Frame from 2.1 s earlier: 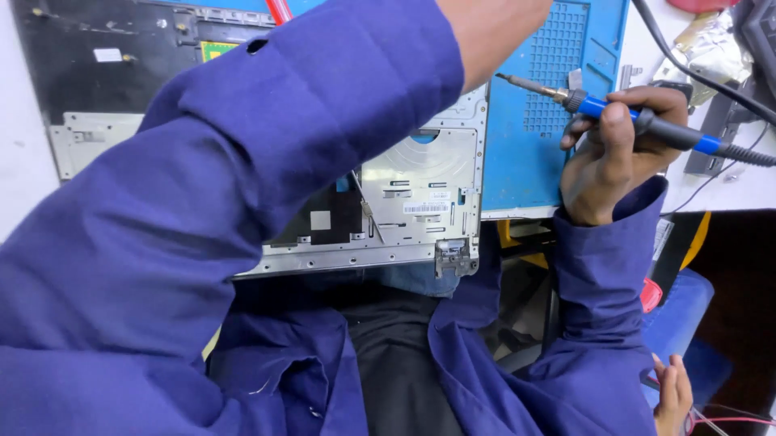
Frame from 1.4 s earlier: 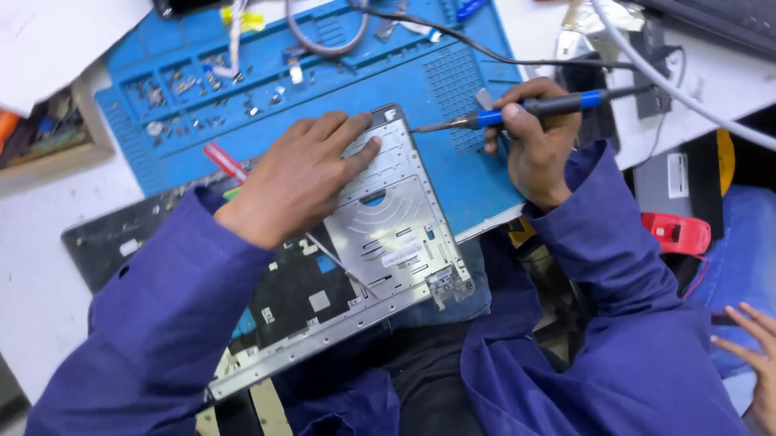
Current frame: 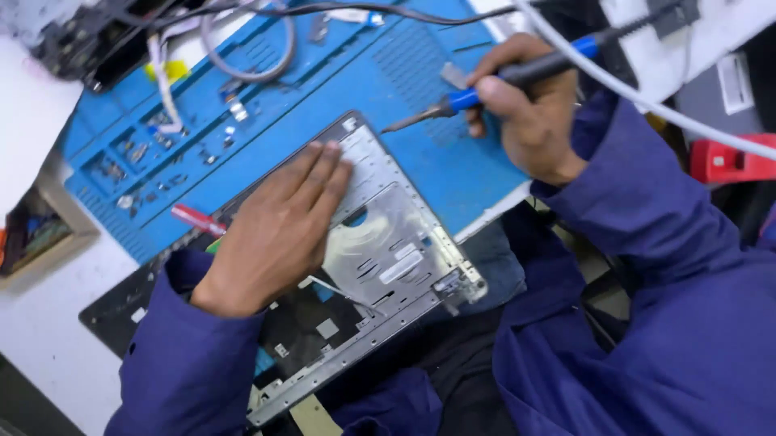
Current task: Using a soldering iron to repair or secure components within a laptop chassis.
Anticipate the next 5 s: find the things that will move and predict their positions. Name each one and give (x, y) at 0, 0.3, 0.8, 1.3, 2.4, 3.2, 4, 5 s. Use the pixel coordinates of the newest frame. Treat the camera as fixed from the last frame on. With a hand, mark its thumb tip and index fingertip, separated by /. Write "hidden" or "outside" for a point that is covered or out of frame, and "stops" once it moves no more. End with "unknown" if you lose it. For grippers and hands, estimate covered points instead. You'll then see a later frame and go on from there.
blue and black soldering iron: (503, 80) (464, 100) (456, 112) (452, 116) (455, 117) (455, 119) (453, 121) (449, 120)
left hand: (313, 212)/(347, 167) (312, 206)/(323, 166) (320, 202)/(328, 160) (321, 206)/(328, 160) (324, 207)/(330, 161) stops
right hand: (476, 84)/(477, 80) (450, 97)/(458, 86) (445, 112)/(451, 99) (440, 118)/(448, 104) stops

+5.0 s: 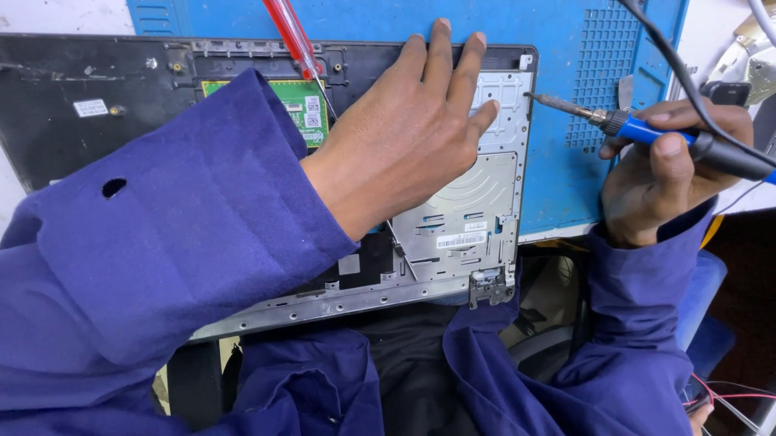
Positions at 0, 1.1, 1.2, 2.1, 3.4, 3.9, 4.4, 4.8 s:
blue and black soldering iron: (664, 138) (672, 142) (695, 128) (675, 28) (640, 25) (706, 31) (686, 136) (669, 143)
right hand: (667, 135)/(671, 123) (676, 138)/(678, 124) (706, 128)/(701, 114) outside (616, 11)/outside (700, 25)/(703, 8) (696, 130)/(692, 123) (673, 140)/(683, 130)

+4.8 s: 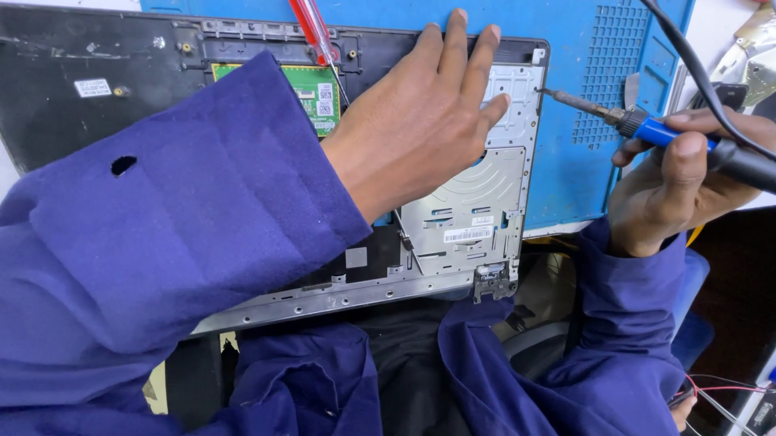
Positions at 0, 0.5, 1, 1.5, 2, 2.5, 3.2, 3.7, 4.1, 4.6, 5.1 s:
blue and black soldering iron: (679, 140) (670, 145) (671, 147) (686, 148) (578, 210) (570, 203) (561, 206) (653, 188) (661, 154) (672, 164) (665, 163)
left hand: (467, 137)/(511, 92) (466, 136)/(512, 95) (465, 138)/(510, 96) (468, 136)/(511, 94) (472, 132)/(508, 90) (477, 120)/(500, 78) (477, 118)/(514, 79) (469, 129)/(514, 89) (459, 127)/(509, 89) (442, 110)/(511, 91) (427, 117)/(508, 97)
right hand: (684, 137)/(692, 128) (671, 144)/(677, 129) (672, 146)/(680, 133) (679, 153)/(689, 136) (567, 225)/(585, 200) (557, 216)/(573, 193) (548, 219)/(560, 196) (650, 187)/(648, 164) (651, 152)/(658, 138) (671, 159)/(662, 156) (672, 157)/(650, 153)

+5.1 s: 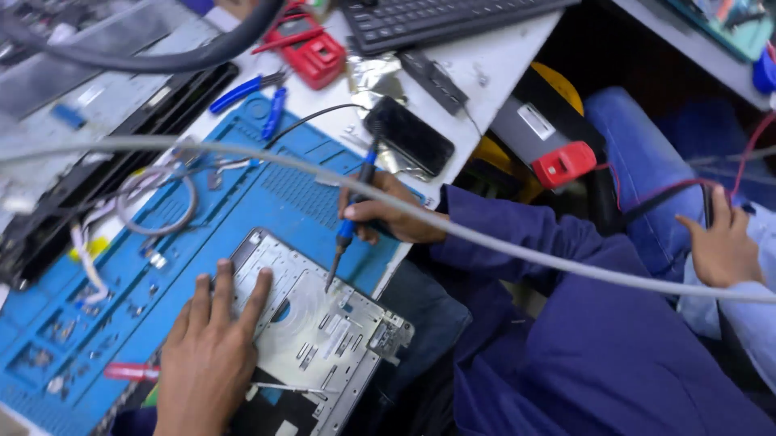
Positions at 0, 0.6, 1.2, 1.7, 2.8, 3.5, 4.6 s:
left hand: (238, 325)/(264, 270) (227, 327)/(259, 271) (243, 306)/(261, 267) (239, 310)/(262, 268) (243, 303)/(250, 263) (247, 305)/(250, 264) (241, 307)/(248, 266)
right hand: (344, 212)/(345, 214) (353, 212)/(351, 215) (354, 215)/(353, 217) (354, 212)/(349, 214) (330, 211)/(329, 206) (332, 224)/(333, 214) (330, 229)/(332, 217)

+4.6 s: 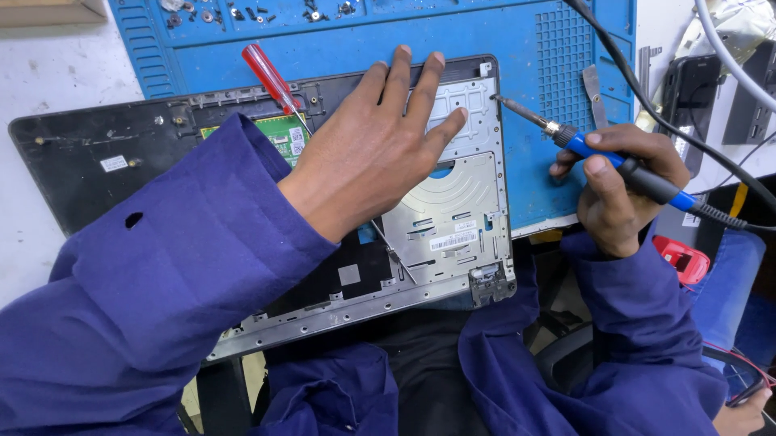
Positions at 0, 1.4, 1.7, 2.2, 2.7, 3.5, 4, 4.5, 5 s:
blue and black soldering iron: (609, 161) (609, 167) (604, 164) (606, 165) (603, 165) (591, 179) (587, 179) (588, 179) (593, 179)
right hand: (592, 157)/(595, 143) (593, 161)/(595, 149) (587, 161)/(589, 145) (590, 162)/(598, 147) (586, 165)/(589, 148) (571, 179)/(579, 165) (569, 181)/(576, 164) (570, 180)/(578, 164) (575, 182)/(581, 163)

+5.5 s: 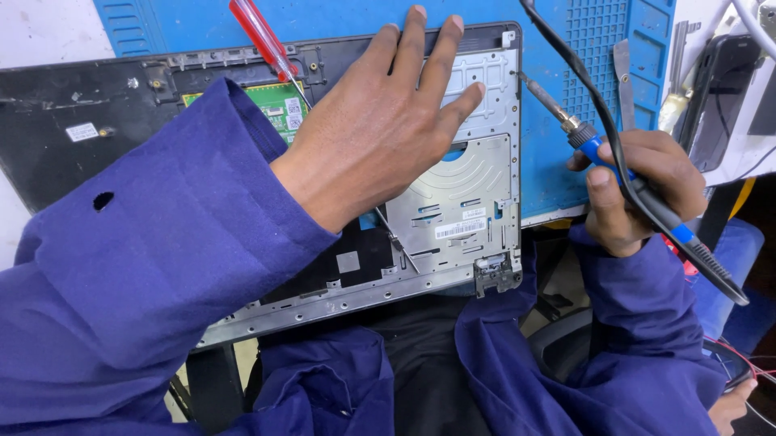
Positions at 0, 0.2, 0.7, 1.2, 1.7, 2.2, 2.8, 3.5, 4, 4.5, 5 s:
blue and black soldering iron: (614, 168) (607, 169) (600, 178) (604, 179) (609, 174) (605, 174) (612, 175) (614, 175) (659, 157) (646, 150) (640, 154)
right hand: (596, 171)/(604, 153) (593, 168)/(603, 154) (585, 167)/(590, 159) (580, 168)/(594, 158) (586, 172)/(600, 159) (583, 172)/(596, 159) (587, 174)/(601, 160) (593, 173)/(601, 156) (644, 163)/(655, 132) (641, 151)/(643, 132) (617, 155)/(628, 136)

